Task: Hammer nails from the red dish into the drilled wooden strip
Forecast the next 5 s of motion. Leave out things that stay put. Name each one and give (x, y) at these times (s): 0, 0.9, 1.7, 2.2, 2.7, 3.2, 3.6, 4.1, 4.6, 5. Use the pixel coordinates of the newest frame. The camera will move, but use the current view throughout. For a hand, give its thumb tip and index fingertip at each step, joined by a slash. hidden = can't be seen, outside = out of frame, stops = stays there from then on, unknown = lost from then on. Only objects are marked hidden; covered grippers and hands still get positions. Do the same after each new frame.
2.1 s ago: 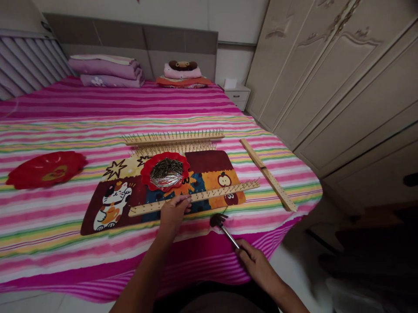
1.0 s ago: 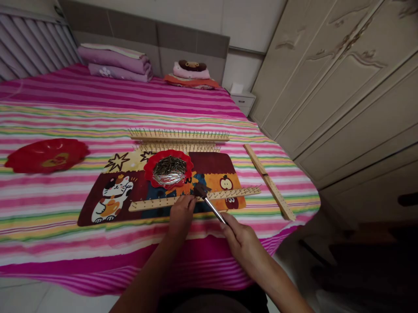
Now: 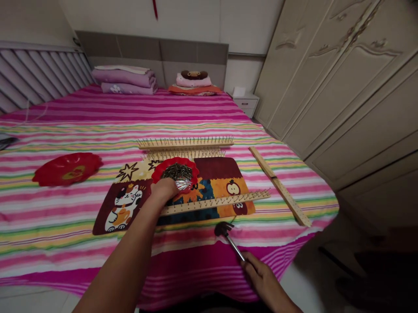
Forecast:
claw hammer with metal shaft: (237, 250) (236, 249) (237, 250) (236, 253) (219, 222) (237, 252) stops
small metal nail: hidden (184, 192) (193, 205) (194, 206) (195, 206) hidden hidden hidden hidden hidden
small metal nail: hidden hidden hidden hidden hidden hidden hidden (177, 183) (188, 200) (186, 205)
left hand: (177, 192)/(176, 193) (186, 197)/(183, 193) (194, 205)/(192, 203) (194, 207)/(194, 205) (194, 209)/(196, 206) (187, 205)/(189, 202) (170, 188)/(172, 190) (175, 186)/(177, 186) (186, 202)/(186, 197) (185, 206)/(186, 203)
right hand: (241, 259)/(236, 263) (241, 260)/(238, 264) (241, 259)/(240, 266) (241, 262)/(232, 259) (226, 233)/(217, 224) (242, 261)/(233, 257) (242, 259)/(235, 263) (241, 259)/(238, 264) stops

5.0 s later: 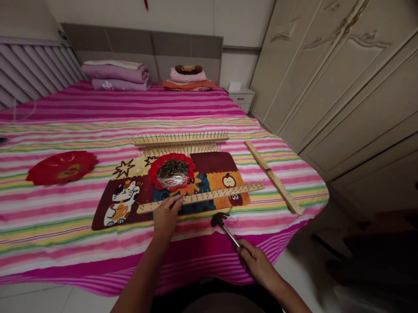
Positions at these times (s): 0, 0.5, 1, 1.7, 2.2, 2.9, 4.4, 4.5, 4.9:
claw hammer with metal shaft: (233, 238) (233, 238) (218, 219) (225, 241) (230, 240) (230, 239) hidden (226, 242) (195, 211)
small metal nail: hidden hidden hidden hidden hidden (173, 178) (177, 201) stops
left hand: (182, 200)/(182, 197) (185, 200)/(185, 199) (185, 201)/(187, 201) (184, 203)/(186, 202) (170, 183)/(173, 184) (173, 180)/(174, 177) (177, 202)/(178, 203) stops
right hand: (237, 247)/(235, 252) (237, 247)/(234, 251) (223, 230)/(215, 225) (231, 249)/(224, 249) (234, 247)/(232, 254) (233, 245)/(233, 252) unknown

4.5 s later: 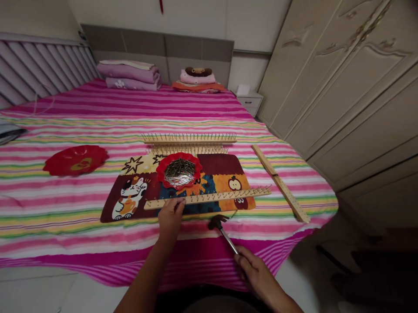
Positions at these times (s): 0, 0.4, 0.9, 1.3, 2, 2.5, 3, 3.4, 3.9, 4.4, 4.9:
claw hammer with metal shaft: (231, 243) (202, 210) (231, 240) (234, 241) (234, 240) (234, 241) (234, 242) (234, 242) (223, 237) (200, 220) (235, 243)
small metal nail: hidden hidden hidden hidden (179, 173) (178, 190) (174, 202) (175, 201) (177, 201) (178, 202) hidden
left hand: (183, 201)/(184, 201) (183, 203)/(185, 203) (180, 201)/(182, 199) (183, 179)/(186, 178) (183, 174)/(179, 173) (177, 193)/(175, 189) (175, 201)/(173, 201) (176, 201)/(175, 201) (177, 202)/(179, 202) (176, 204)/(180, 203) (173, 188)/(175, 187)
right hand: (233, 252)/(226, 252) (210, 222)/(203, 218) (236, 249)/(228, 249) (238, 249)/(235, 255) (238, 249)/(235, 254) (238, 249)/(236, 254) (238, 249)/(236, 254) (238, 249)/(236, 254) (228, 247)/(221, 247) (208, 229)/(200, 225) (239, 252)/(234, 255)

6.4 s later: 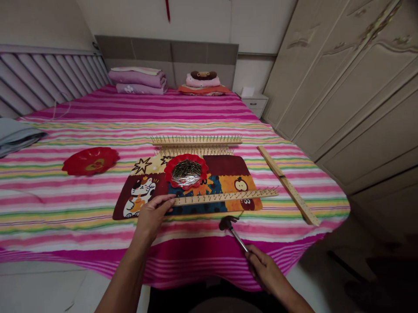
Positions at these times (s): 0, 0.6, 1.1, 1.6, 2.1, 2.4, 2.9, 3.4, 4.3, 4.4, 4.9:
claw hammer with metal shaft: (241, 243) (241, 244) (240, 245) (203, 214) (223, 236) (240, 247) (239, 243) (238, 243) (239, 245) (239, 245) (229, 247)
small metal nail: hidden hidden hidden hidden hidden hidden hidden (182, 176) (169, 200) (171, 200) (173, 202)
left hand: (176, 199)/(174, 196) (177, 200)/(176, 198) (178, 202)/(179, 201) (178, 203)/(181, 204) (179, 204)/(180, 203) (175, 194)/(175, 192) (183, 181)/(185, 184) (185, 176)/(181, 176) (170, 200)/(168, 199) (171, 200)/(169, 200) (172, 204)/(172, 202)
right hand: (245, 250)/(242, 255) (245, 251)/(241, 255) (243, 254)/(239, 256) (210, 226)/(203, 222) (230, 247)/(221, 244) (246, 256)/(239, 257) (244, 251)/(243, 257) (244, 251)/(241, 256) (244, 252)/(242, 258) (244, 252)/(241, 258) (233, 256)/(227, 256)

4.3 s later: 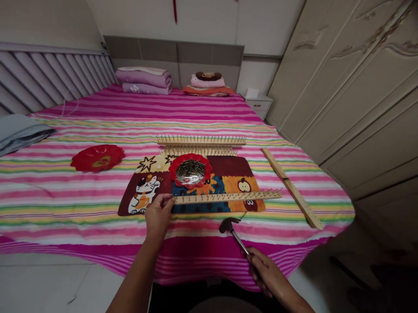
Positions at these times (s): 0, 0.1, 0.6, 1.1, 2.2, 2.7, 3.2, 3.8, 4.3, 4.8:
claw hammer with metal shaft: (242, 245) (242, 245) (232, 246) (193, 215) (243, 242) stops
small metal nail: hidden hidden hidden hidden hidden (170, 185) (166, 200) stops
left hand: (175, 198)/(172, 197) (175, 198)/(173, 198) (176, 202)/(176, 201) (175, 205)/(177, 203) (186, 180)/(187, 182) (173, 186)/(169, 183) (165, 200)/(164, 199) (166, 200)/(165, 199) (167, 202)/(166, 200) (167, 202)/(168, 201)
right hand: (247, 252)/(244, 258) (247, 252)/(243, 258) (236, 255)/(229, 256) (200, 223)/(193, 221) (248, 249)/(244, 256) (248, 250)/(243, 254) stops

